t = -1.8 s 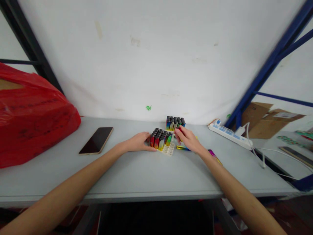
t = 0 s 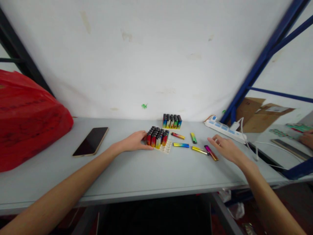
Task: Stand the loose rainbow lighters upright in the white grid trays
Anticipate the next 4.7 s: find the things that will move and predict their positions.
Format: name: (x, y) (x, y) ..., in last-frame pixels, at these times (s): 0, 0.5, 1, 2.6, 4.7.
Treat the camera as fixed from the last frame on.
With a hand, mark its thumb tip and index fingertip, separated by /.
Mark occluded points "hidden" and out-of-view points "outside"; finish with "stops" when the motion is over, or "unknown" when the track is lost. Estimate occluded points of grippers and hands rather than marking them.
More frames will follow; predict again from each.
magenta and gold lighter: (211, 153) (203, 132) hidden (164, 141) (164, 140)
right hand: (208, 139)/(211, 145) (198, 129)/(200, 131) unknown

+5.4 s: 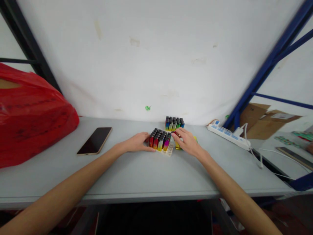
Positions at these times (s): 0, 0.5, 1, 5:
red and gold lighter: (178, 138) (169, 145) (165, 146) (165, 146)
blue and gold lighter: (179, 148) (179, 148) (179, 148) (185, 133)
right hand: (172, 134)/(176, 140) (165, 147)/(169, 149) (179, 130)/(182, 141) (182, 127)/(181, 133)

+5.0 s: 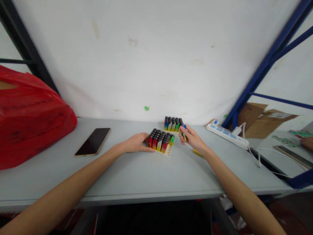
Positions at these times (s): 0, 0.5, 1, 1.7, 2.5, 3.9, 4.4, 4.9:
blue and gold lighter: (184, 133) (184, 133) (177, 142) (173, 141) (172, 141) (172, 141) (172, 141) hidden
black and gold lighter: (198, 153) hidden hidden hidden (202, 155) (179, 138) (181, 136) (172, 144)
right hand: (181, 127)/(180, 133) (177, 131)/(182, 140) (173, 136)/(181, 143) (171, 142)/(178, 147) (198, 156)/(198, 151) (176, 130)/(182, 141) (180, 128)/(175, 135) (172, 140)/(177, 140)

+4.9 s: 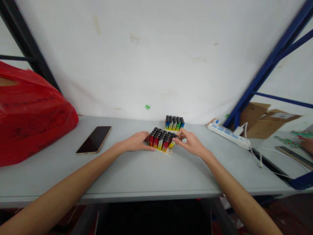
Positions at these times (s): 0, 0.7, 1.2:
red and gold lighter: (165, 145) (165, 145) (173, 140)
black and gold lighter: (173, 143) (172, 143) (178, 138)
white grid tray of lighters: (161, 141) (161, 141) (169, 137)
left hand: (156, 151)/(153, 142) (157, 151)/(154, 142) (166, 146)/(159, 141)
right hand: (173, 139)/(178, 139) (169, 143)/(176, 145) (174, 150)/(181, 146)

